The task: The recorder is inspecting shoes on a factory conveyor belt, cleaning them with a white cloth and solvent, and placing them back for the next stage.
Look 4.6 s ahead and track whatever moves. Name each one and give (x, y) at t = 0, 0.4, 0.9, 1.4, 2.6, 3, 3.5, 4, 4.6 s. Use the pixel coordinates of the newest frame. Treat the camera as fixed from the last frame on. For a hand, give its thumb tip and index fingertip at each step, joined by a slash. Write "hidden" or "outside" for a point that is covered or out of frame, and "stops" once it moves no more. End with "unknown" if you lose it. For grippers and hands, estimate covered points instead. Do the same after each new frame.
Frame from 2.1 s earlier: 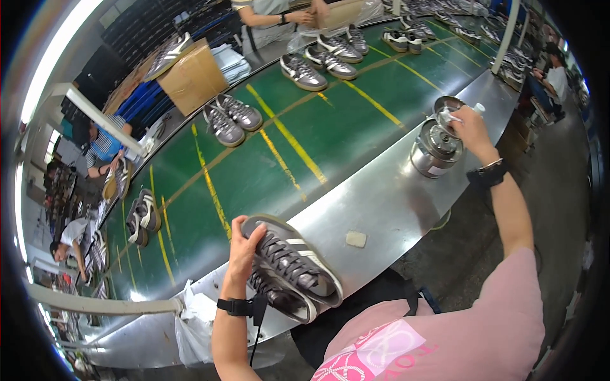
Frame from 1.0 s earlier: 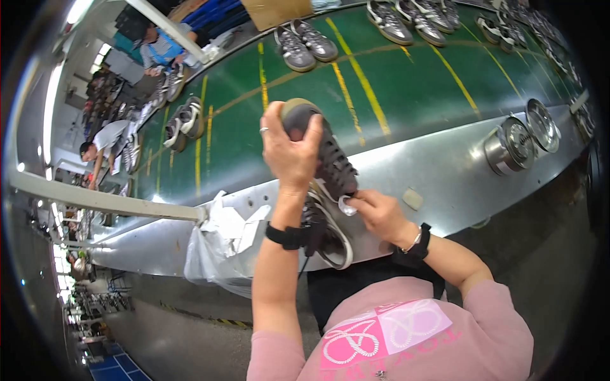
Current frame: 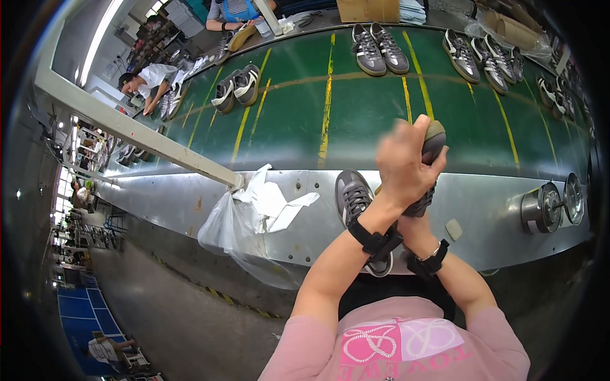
small white cloth: hidden hidden (443, 225) (454, 218) hidden (402, 276) (468, 227) (481, 234) (481, 234)
grey sneaker with white stripes: (424, 167) (423, 167) (399, 172) (406, 208) (406, 208) (406, 208) (406, 208) (403, 207) (404, 196)
grey sneaker with white stripes: (358, 211) (358, 211) (358, 211) (365, 224) (380, 225) (350, 210) (365, 218) (365, 210) (363, 197)
left hand: (437, 149)/(424, 119) (434, 148)/(420, 119) (394, 125)/(371, 111) (357, 175)/(345, 169) (382, 183)/(351, 166) (329, 149)/(309, 142) (334, 205)/(331, 199) (346, 242)/(347, 223) (343, 223)/(342, 202)
right hand: (399, 216)/(393, 205) (401, 219)/(395, 213) (455, 234)/(448, 223) (465, 229)/(461, 217) (370, 269)/(368, 265) (419, 280)/(406, 272) (468, 237)/(470, 221) (430, 251)/(429, 229) (434, 239)/(438, 212)

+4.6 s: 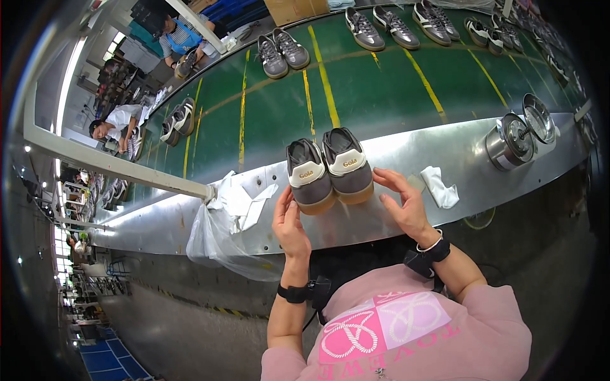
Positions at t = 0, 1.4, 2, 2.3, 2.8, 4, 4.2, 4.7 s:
small white cloth: (439, 188) (439, 188) (439, 188) (439, 188) (439, 188) (443, 175) (449, 175) (417, 225)
grey sneaker with white stripes: (347, 166) (236, 87) (225, 92) stops
grey sneaker with white stripes: (309, 176) (216, 94) (209, 104) stops
grey sneaker with white stripes: (185, 116) (185, 116) (185, 123) (185, 124) (191, 91) (347, 168) (366, 189) (387, 245)
grey sneaker with white stripes: (172, 127) (172, 127) (170, 123) (171, 124) (171, 95) (315, 151) stops
left hand: (292, 203)/(289, 185) (217, 96)/(208, 93) (178, 129)/(165, 137) (179, 132)/(170, 136) (184, 101)/(179, 107) (329, 229)/(331, 212) (369, 243)/(365, 211) (389, 289)/(394, 246)
right hand: (383, 197)/(378, 170) (352, 190)/(354, 201) (363, 189)/(366, 200) (359, 181)/(361, 188) (359, 184)/(362, 201) (444, 182)/(443, 170) (450, 177)/(449, 170) (420, 232)/(409, 222)

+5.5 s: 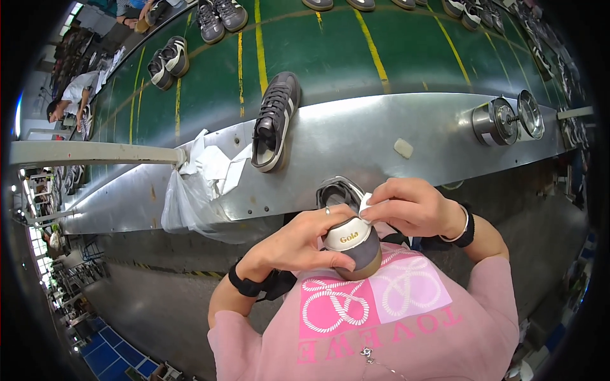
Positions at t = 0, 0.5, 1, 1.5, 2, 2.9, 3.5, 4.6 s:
small white cloth: (366, 205) (366, 205) (337, 226) (345, 221) (362, 220) (395, 161) (376, 148) (384, 120)
grey sneaker with white stripes: (349, 229) (347, 228) (346, 229) (345, 229) (343, 228) (321, 121) (308, 124) (238, 7)
grey sneaker with white stripes: (274, 121) (274, 121) (274, 121) (274, 121) (274, 121) (274, 121) (276, 101) (216, 20)
grey sneaker with white stripes: (317, 4) (317, 4) (317, 4) (317, 4) (317, 4) (317, 4) (317, 4) (288, 5)
grey sneaker with white stripes: (361, 4) (361, 4) (361, 4) (361, 4) (361, 4) (361, 4) (361, 4) outside
left hand: (353, 269)/(362, 225) (351, 269)/(360, 224) (349, 271)/(359, 225) (348, 272)/(359, 224) (348, 270)/(356, 225) (328, 177)/(323, 164) (280, 131)/(282, 101) outside
right hand: (375, 223)/(365, 220) (376, 223)/(368, 218) (367, 230)/(360, 230) (367, 234)/(363, 231) (369, 231)/(366, 228) (399, 168)/(398, 160) (377, 145)/(375, 138) (383, 105)/(383, 99)

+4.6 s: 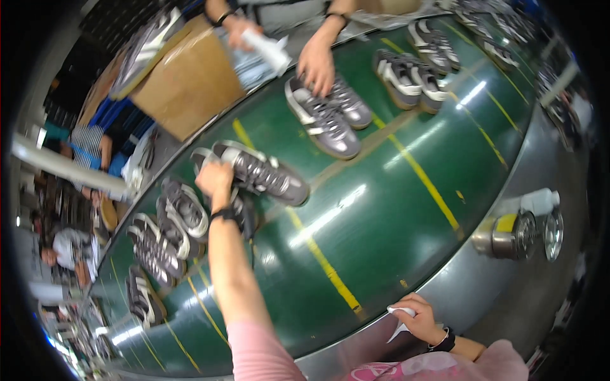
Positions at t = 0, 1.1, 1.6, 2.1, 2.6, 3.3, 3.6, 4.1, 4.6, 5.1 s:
small white cloth: (400, 317) (556, 218) (534, 209) (534, 206) (532, 261) hidden hidden hidden (409, 346) (559, 218)
grey sneaker with white stripes: (234, 198) outside (384, 364) outside outside outside outside outside (432, 375) (441, 372)
grey sneaker with white stripes: (262, 173) (319, 348) stops
left hand: (226, 164)/(219, 171) outside/(357, 374) (334, 303)/(317, 287) (376, 337)/(368, 322) (379, 365)/(352, 370) (399, 370)/outside (406, 366)/(377, 379) (406, 364)/(380, 379) (363, 358)/(332, 356) (334, 317)/(324, 305)
right hand: (396, 312)/(394, 306) (553, 227)/(558, 217) (533, 214)/(533, 210) (534, 214)/(532, 211) (530, 269)/(534, 262) (409, 348)/(401, 346) (404, 348)/(395, 346) (408, 348)/(401, 344) (415, 348)/(408, 347) (558, 224)/(561, 216)

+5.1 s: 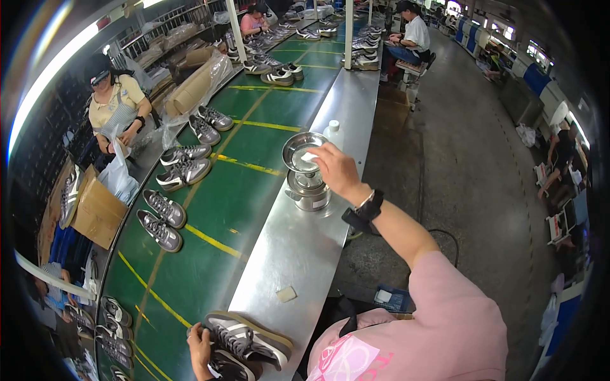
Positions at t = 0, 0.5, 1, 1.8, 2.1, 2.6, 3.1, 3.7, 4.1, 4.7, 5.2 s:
small white cloth: (310, 156) (313, 157) (302, 157) hidden hidden hidden hidden hidden (265, 303) hidden hidden
grey sneaker with white stripes: (232, 367) (225, 352) (206, 358) (182, 321) (180, 321) (180, 324) (179, 324) (180, 320) (185, 325) (246, 353) (239, 362)
left hand: (203, 330)/(197, 325) (192, 336)/(199, 332) (163, 347)/(161, 340) (159, 310)/(144, 317) (159, 307)/(144, 315) (159, 308)/(145, 318) (158, 304)/(143, 314) (158, 303)/(145, 312) (152, 325)/(147, 327) (235, 342)/(221, 337) (247, 356)/(239, 356)
right hand: (317, 161)/(309, 153) (319, 161)/(313, 160) (295, 169)/(285, 163) (246, 326)/(234, 329) (252, 322)/(246, 324) (248, 324)/(237, 325) (256, 317)/(244, 322) (251, 319)/(244, 323) (261, 311)/(251, 313) unknown

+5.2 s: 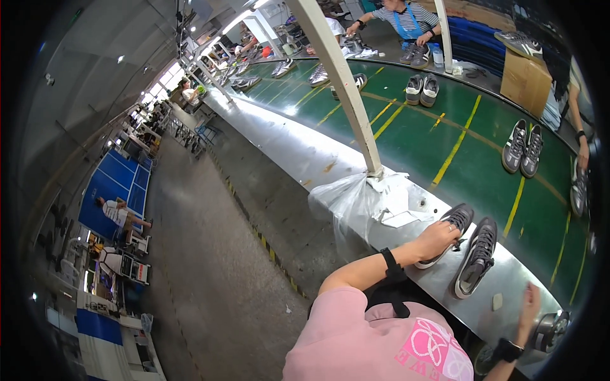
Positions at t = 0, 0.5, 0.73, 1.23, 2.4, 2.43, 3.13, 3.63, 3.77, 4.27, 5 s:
grey sneaker with white stripes: (476, 257) (473, 259) (473, 260) (475, 258) (486, 254) (487, 254) (514, 244) (499, 252) stops
grey sneaker with white stripes: (446, 234) (447, 234) (446, 233) (447, 233) (456, 242) (457, 241) (469, 232) (461, 239) (461, 242) (456, 245) (453, 243)
left hand: (453, 246)/(456, 239) (435, 264)/(439, 240) (440, 269)/(441, 250) (434, 269)/(438, 253) (442, 256)/(442, 241) (441, 254)/(441, 240) (448, 238)/(453, 226) (449, 243)/(443, 234) (454, 254)/(446, 236) (442, 249)/(445, 235) (432, 238)/(439, 232)
right hand: (529, 294)/(532, 285) (490, 257)/(492, 250) (492, 264)/(494, 261) (475, 282)/(479, 277) (483, 279)/(486, 267) (486, 279)/(486, 268) (512, 272)/(506, 254) (492, 270)/(493, 263) (482, 272)/(486, 264) (485, 276)/(494, 264) (491, 278)/(493, 266)

